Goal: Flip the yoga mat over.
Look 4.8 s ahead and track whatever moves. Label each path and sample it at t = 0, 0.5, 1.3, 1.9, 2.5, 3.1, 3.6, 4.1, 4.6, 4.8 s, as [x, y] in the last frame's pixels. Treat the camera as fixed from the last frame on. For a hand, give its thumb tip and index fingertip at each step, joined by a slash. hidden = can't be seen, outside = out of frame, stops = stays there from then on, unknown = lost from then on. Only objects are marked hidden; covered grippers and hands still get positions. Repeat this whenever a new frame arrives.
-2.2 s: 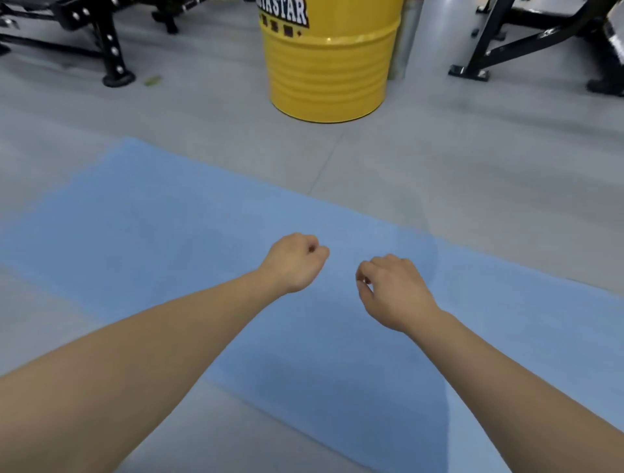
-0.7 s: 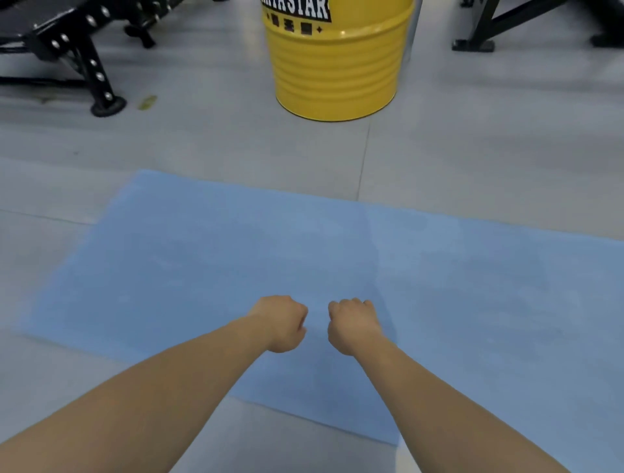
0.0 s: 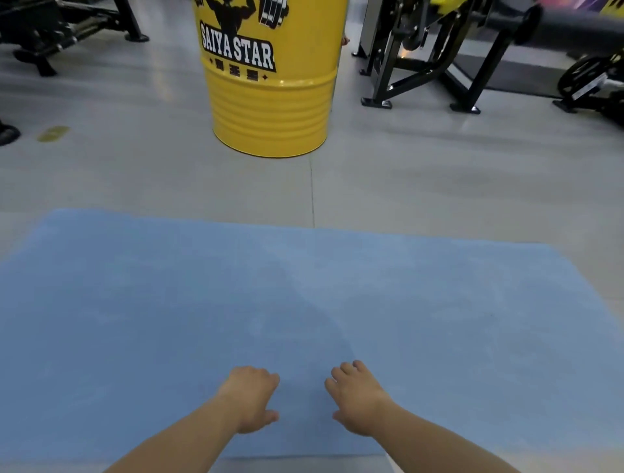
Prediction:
blue and gray yoga mat: [307, 322] [307, 322] [307, 322] [307, 322] [314, 332] [317, 304] [323, 255] [353, 200] [383, 161] [378, 187]
left hand: [277, 411]/[267, 387] [275, 390]/[273, 378] [293, 429]/[284, 395] [275, 452]/[289, 401] [285, 446]/[283, 416] [287, 379]/[280, 374] [287, 309]/[287, 302] [323, 164]/[309, 169] [347, 65]/[318, 65] [350, 72]/[317, 79]
right hand: [334, 406]/[334, 379] [337, 394]/[335, 367] [335, 439]/[339, 401] [332, 451]/[330, 402] [330, 453]/[329, 412] [334, 383]/[334, 373] [356, 304]/[352, 292] [390, 188]/[394, 181] [415, 85]/[430, 76] [408, 100]/[420, 90]

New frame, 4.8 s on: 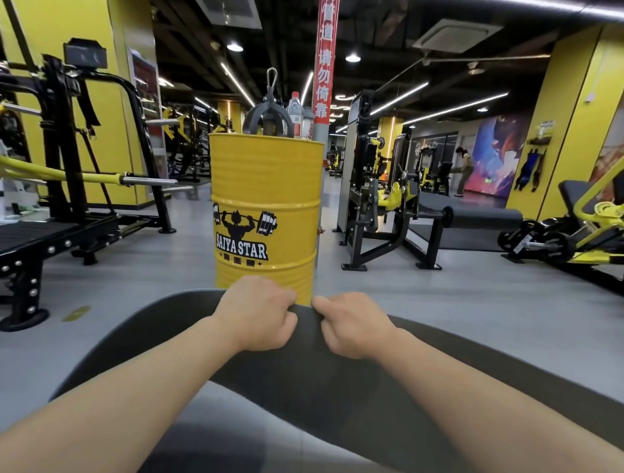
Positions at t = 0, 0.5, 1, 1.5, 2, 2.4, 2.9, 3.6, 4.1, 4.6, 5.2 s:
blue and gray yoga mat: [312, 375] [321, 398] [321, 395] [330, 414] [332, 414] [331, 403] [339, 417] outside outside outside outside
left hand: [289, 312]/[274, 313] [279, 309]/[266, 316] [262, 312]/[243, 318] [283, 323]/[259, 335] [293, 324]/[283, 323] [314, 403]/[305, 363] [313, 397]/[309, 369] outside/[297, 460] outside outside outside
right hand: [326, 319]/[331, 315] [362, 326]/[385, 335] [358, 316]/[381, 321] [370, 333]/[393, 341] [374, 342]/[393, 342] [366, 317]/[376, 315] [348, 387]/[350, 365] outside/[340, 463] outside outside outside

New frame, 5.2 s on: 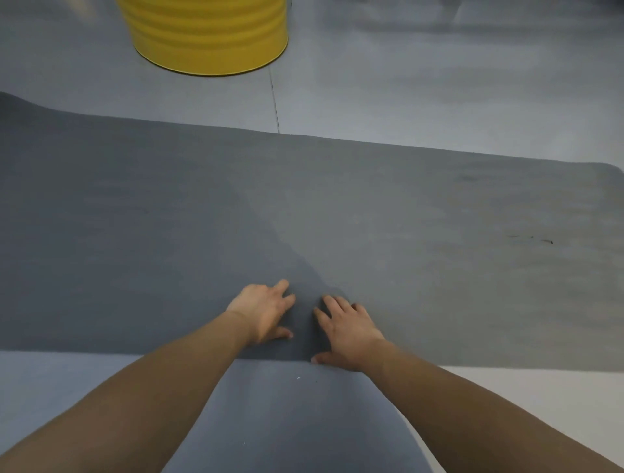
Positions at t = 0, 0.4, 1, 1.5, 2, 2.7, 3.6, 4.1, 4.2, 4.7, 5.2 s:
blue and gray yoga mat: [307, 244] [307, 244] [301, 243] [299, 255] [305, 273] [200, 278] stops
crumpled white wet wipe: hidden hidden hidden hidden [275, 391] hidden outside outside outside outside outside
left hand: [294, 334]/[286, 298] [256, 365]/[262, 327] [251, 348]/[236, 347] [277, 374]/[268, 376] [305, 417]/[297, 427] [270, 307]/[286, 289] outside outside outside outside outside
right hand: [312, 355]/[317, 305] [314, 365]/[313, 317] [321, 359]/[312, 327] [351, 383]/[358, 375] [392, 406]/[391, 401] [306, 328]/[297, 305] outside unknown

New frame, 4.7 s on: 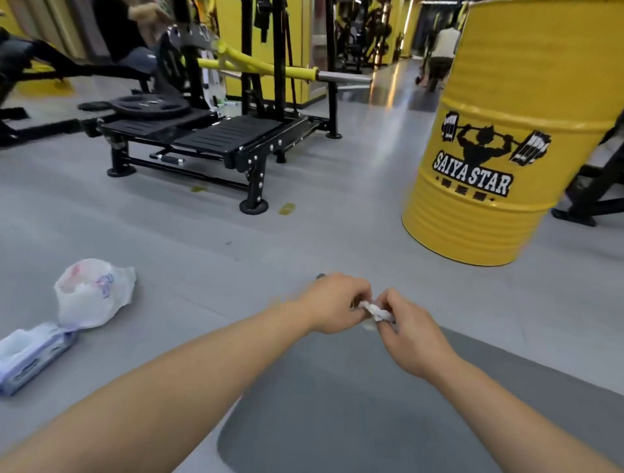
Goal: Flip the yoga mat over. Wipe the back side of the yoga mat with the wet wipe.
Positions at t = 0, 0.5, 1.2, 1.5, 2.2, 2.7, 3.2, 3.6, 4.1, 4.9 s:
crumpled white wet wipe: [376, 312] [342, 275] [368, 250] [348, 266] [328, 266] [331, 271] [340, 296] [339, 302] [341, 294] [323, 287]
left hand: [367, 307]/[366, 303] [334, 273]/[334, 270] [363, 251]/[352, 255] [334, 263]/[335, 269] [325, 264]/[323, 267] [327, 269]/[326, 266] [309, 339]/[316, 299] [298, 350]/[313, 303] [306, 331]/[316, 297] [307, 332]/[320, 293]
right hand: [383, 319]/[383, 317] [345, 280]/[344, 276] [372, 250]/[372, 251] [348, 266]/[352, 267] [329, 268]/[330, 268] [333, 272]/[330, 269] [345, 298]/[342, 294] [345, 304]/[340, 298] [347, 297]/[343, 295] [325, 288]/[324, 286]

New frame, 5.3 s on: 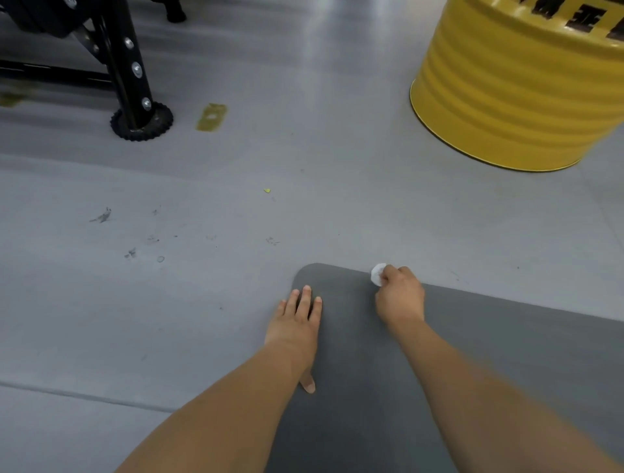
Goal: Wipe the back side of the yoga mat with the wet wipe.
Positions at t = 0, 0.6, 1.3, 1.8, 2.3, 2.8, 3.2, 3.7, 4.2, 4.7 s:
crumpled white wet wipe: [378, 274] [388, 282] [324, 299] [321, 310] [356, 311] [402, 322] [427, 338] [356, 371] [302, 413] [282, 445]
left hand: [309, 383]/[318, 289] [311, 384]/[318, 290] [312, 384]/[316, 291] [311, 385]/[316, 290] [313, 385]/[317, 290] [314, 384]/[318, 290] [314, 385]/[313, 321] [291, 436]/[316, 332] [294, 433]/[309, 373] outside/[303, 382]
right hand: [392, 293]/[384, 282] [396, 308]/[387, 291] [327, 318]/[323, 310] [324, 330]/[321, 319] [362, 336]/[354, 321] [406, 346]/[398, 328] [442, 354]/[430, 341] [369, 389]/[360, 385] [314, 443]/[308, 441] outside/[283, 464]

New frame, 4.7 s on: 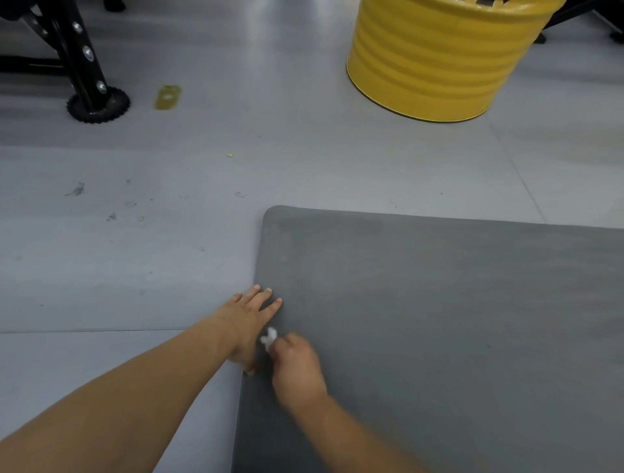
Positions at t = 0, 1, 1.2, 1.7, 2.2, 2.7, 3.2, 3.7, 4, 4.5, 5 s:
crumpled white wet wipe: [269, 338] [384, 330] [255, 412] [293, 406] [373, 386] [354, 416] outside outside [456, 459] [459, 469] outside
left hand: [256, 367]/[280, 292] [264, 353]/[312, 334] [286, 353]/[312, 335] [310, 384]/[309, 341] [302, 407]/[312, 335] [301, 407]/[330, 351] [324, 426]/[328, 359] [327, 431]/[351, 392] [353, 427]/[348, 397] [385, 449]/[398, 414] [413, 435]/[411, 384]
right hand: [281, 361]/[272, 352] [390, 346]/[380, 338] [268, 446]/[256, 431] [302, 423]/[293, 411] [377, 405]/[371, 390] [367, 437]/[356, 421] outside outside outside outside outside

